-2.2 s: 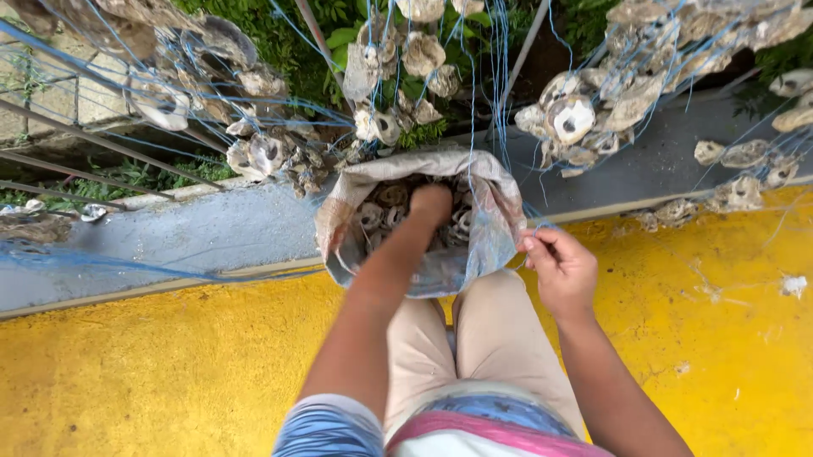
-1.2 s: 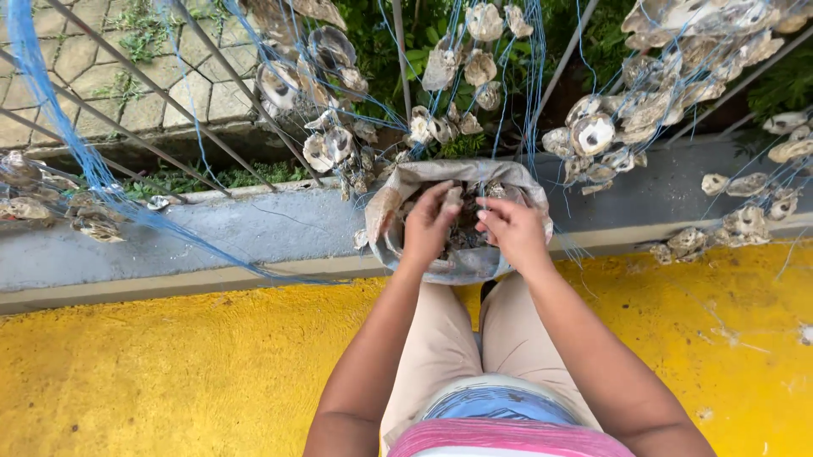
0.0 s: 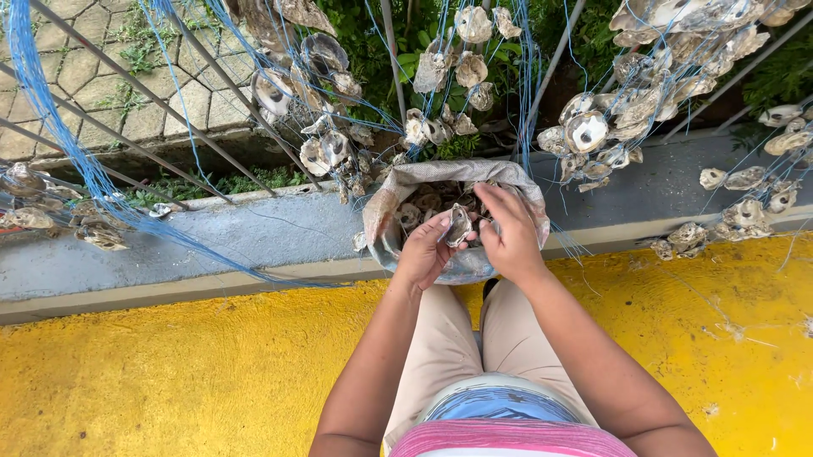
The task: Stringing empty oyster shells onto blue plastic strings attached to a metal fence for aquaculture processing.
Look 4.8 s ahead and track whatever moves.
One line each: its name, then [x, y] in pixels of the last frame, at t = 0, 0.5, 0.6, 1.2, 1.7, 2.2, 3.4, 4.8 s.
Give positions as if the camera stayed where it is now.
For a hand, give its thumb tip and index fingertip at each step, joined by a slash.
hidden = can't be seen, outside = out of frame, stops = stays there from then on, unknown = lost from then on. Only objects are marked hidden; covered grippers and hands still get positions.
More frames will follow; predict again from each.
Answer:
elongated gray-brown oyster shell: [457, 225] [454, 214] [446, 204] [478, 229] [488, 240] [474, 189] [487, 177] [476, 134]
blue plastic string: [481, 218] [471, 245] [462, 241] [485, 240] [484, 253] [474, 218] [533, 159] [489, 69]
left hand: [448, 218]/[466, 210] [444, 208]/[453, 193] [436, 201]/[443, 185] [473, 234]/[482, 216] [485, 248]/[495, 230] [471, 196]/[481, 175] [486, 183]/[492, 159] [474, 131]/[484, 138]
right hand: [481, 222]/[474, 192] [490, 273]/[487, 278] [496, 297]/[497, 305] [484, 259]/[480, 242] [481, 263]/[478, 269] [487, 292]/[484, 258] [567, 156]/[564, 156] [535, 74]/[531, 69]

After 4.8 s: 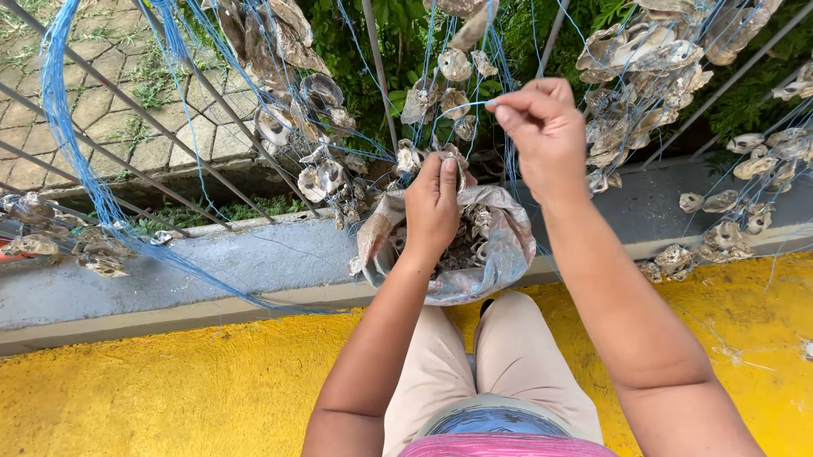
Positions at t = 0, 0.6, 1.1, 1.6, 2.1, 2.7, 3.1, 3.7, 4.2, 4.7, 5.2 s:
elongated gray-brown oyster shell: [455, 163] [458, 142] [461, 143] [449, 154] [465, 165] [480, 168] [474, 173] [474, 172] [481, 177] [467, 154] [454, 134]
blue plastic string: [462, 107] [468, 117] [450, 158] [461, 218] [476, 152] [478, 212] [470, 227] [470, 245] [487, 242] [452, 244] [528, 285]
left hand: [453, 159]/[462, 166] [458, 158]/[458, 136] [458, 160]/[459, 140] [438, 149]/[441, 131] [461, 154]/[467, 137] [478, 165]/[486, 155] [473, 163]/[480, 168] [472, 163]/[477, 170] [492, 210]/[485, 193] [410, 206]/[413, 207] [428, 215]/[433, 214]
right hand: [502, 110]/[498, 105] [486, 126]/[499, 116] [473, 163]/[474, 157] [494, 318]/[474, 301] [471, 216]/[469, 189] [471, 242]/[468, 237] [464, 253]/[464, 249] [462, 258]/[463, 254] [484, 250]/[481, 246] [545, 300]/[538, 291] [651, 295]/[646, 293]

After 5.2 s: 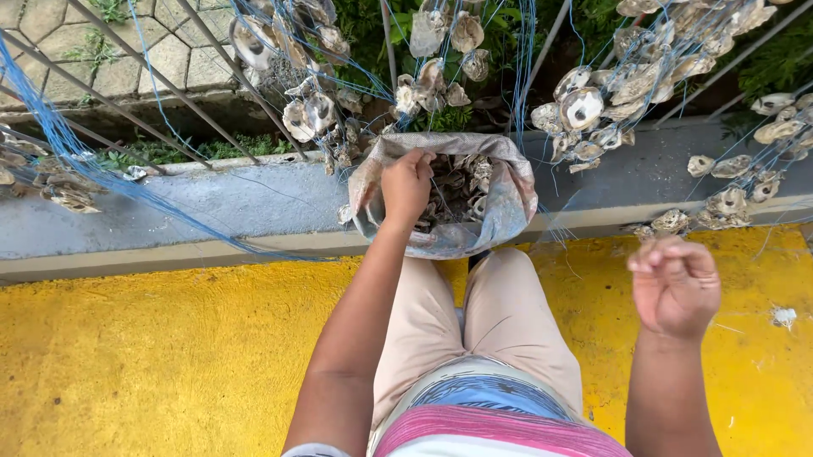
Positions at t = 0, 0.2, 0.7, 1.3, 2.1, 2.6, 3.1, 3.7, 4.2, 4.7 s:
elongated gray-brown oyster shell: [473, 24] [469, 5] stops
small white oyster shell: hidden hidden hidden hidden hidden [473, 165] [464, 187] [435, 166] [439, 162] [441, 162]
blue plastic string: [533, 241] [537, 208] [539, 202] [575, 187] [573, 189] [578, 155] [479, 179] stops
left hand: [429, 158]/[435, 157] [456, 174]/[462, 171] [432, 145]/[437, 144] [461, 145]/[463, 142] [463, 197]/[463, 201] [460, 168]/[467, 168] [459, 198]/[458, 157] [427, 178]/[429, 147] [439, 181]/[434, 147] [438, 179]/[436, 145]
right hand: [666, 259]/[662, 257] [565, 239]/[566, 222] [622, 232]/[604, 221] [697, 217]/[691, 214] [612, 189]/[612, 185] [576, 176]/[569, 168] [470, 185]/[469, 191] [510, 191]/[513, 194] [503, 197]/[506, 201] [503, 196]/[507, 203]

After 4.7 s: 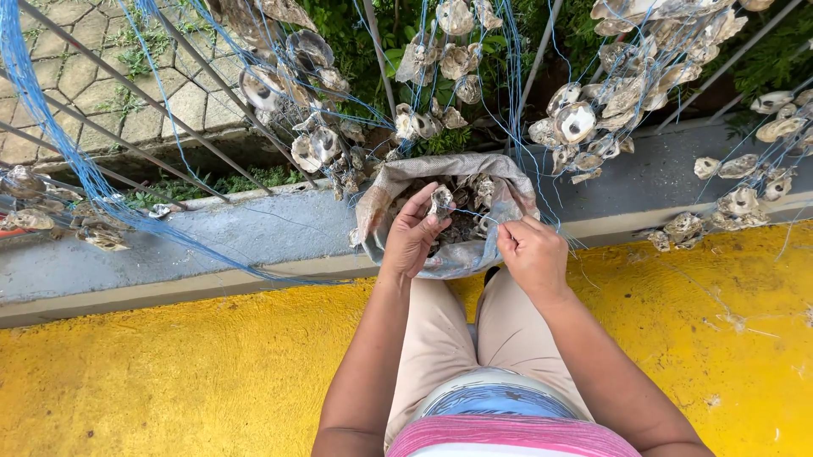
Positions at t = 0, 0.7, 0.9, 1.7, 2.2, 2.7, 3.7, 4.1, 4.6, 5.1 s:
small white oyster shell: [441, 202] [439, 202] [441, 204] [456, 223] [453, 222] [451, 221] [460, 233] [468, 231] [459, 222] [468, 226]
blue plastic string: [476, 215] [477, 210] [477, 213] [465, 209] [427, 185] [465, 230] [466, 191] [468, 195] [474, 197] [471, 191]
left hand: [439, 218]/[436, 186] [437, 220]/[434, 187] [437, 218]/[434, 186] [466, 235]/[458, 206] [429, 220]/[435, 196] [454, 233]/[445, 211] [458, 231]/[467, 212] [467, 230]/[474, 213] [461, 224]/[457, 206] [461, 223]/[470, 211]
right hand: [501, 231]/[505, 237] [504, 228]/[510, 235] [501, 228]/[508, 235] [500, 230]/[487, 220] [554, 240]/[606, 209] [476, 239]/[471, 233] [478, 186]/[481, 181] [472, 190]/[469, 185] [475, 197]/[472, 193] [481, 203]/[479, 197]

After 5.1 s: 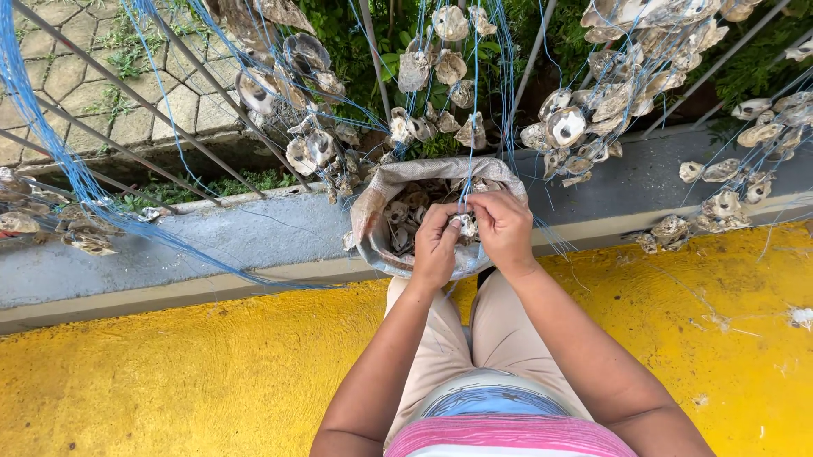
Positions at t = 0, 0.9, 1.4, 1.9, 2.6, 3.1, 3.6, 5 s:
small white oyster shell: [464, 225] [472, 223] [453, 206] [480, 224] hidden hidden hidden [443, 143]
blue plastic string: [466, 190] [488, 223] [486, 246] [481, 208] [461, 208] [449, 233] [528, 251] [499, 220]
left hand: [456, 222]/[465, 210] [466, 226]/[477, 208] [444, 209]/[455, 189] [487, 229]/[486, 221] [457, 212]/[449, 220] [397, 173]/[400, 182] [421, 170]/[408, 152] [448, 228]/[447, 224]
right hand: [476, 202]/[474, 197] [515, 247]/[501, 251] [519, 311]/[505, 304] [491, 314]/[485, 306] [486, 317]/[478, 310] [522, 295]/[513, 283] [653, 281]/[637, 273] [504, 230]/[503, 225]

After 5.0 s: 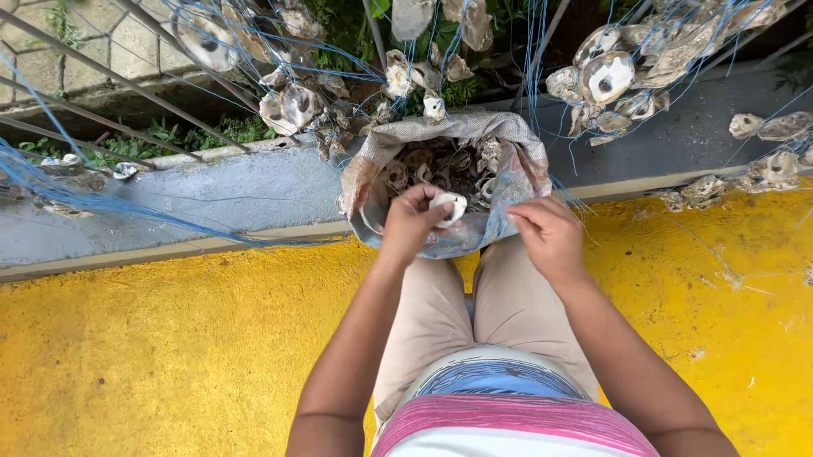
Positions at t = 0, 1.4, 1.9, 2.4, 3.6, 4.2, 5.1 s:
round white oyster shell: [446, 208] [438, 208] [460, 239] hidden hidden hidden hidden
blue plastic string: [508, 203] [452, 189] [463, 213] [487, 234] [499, 201] [559, 199] [560, 211]
left hand: [450, 205]/[449, 199] [442, 207]/[445, 199] [460, 233]/[459, 223] [474, 249]/[482, 237] [481, 244]/[481, 242] [469, 160]/[466, 157] [473, 156]/[460, 153]
right hand: [514, 215]/[513, 209] [569, 265]/[555, 265] [472, 262]/[476, 251] [494, 235]/[493, 224] [525, 227]/[542, 193] [617, 203]/[616, 200] [600, 224]/[597, 219]

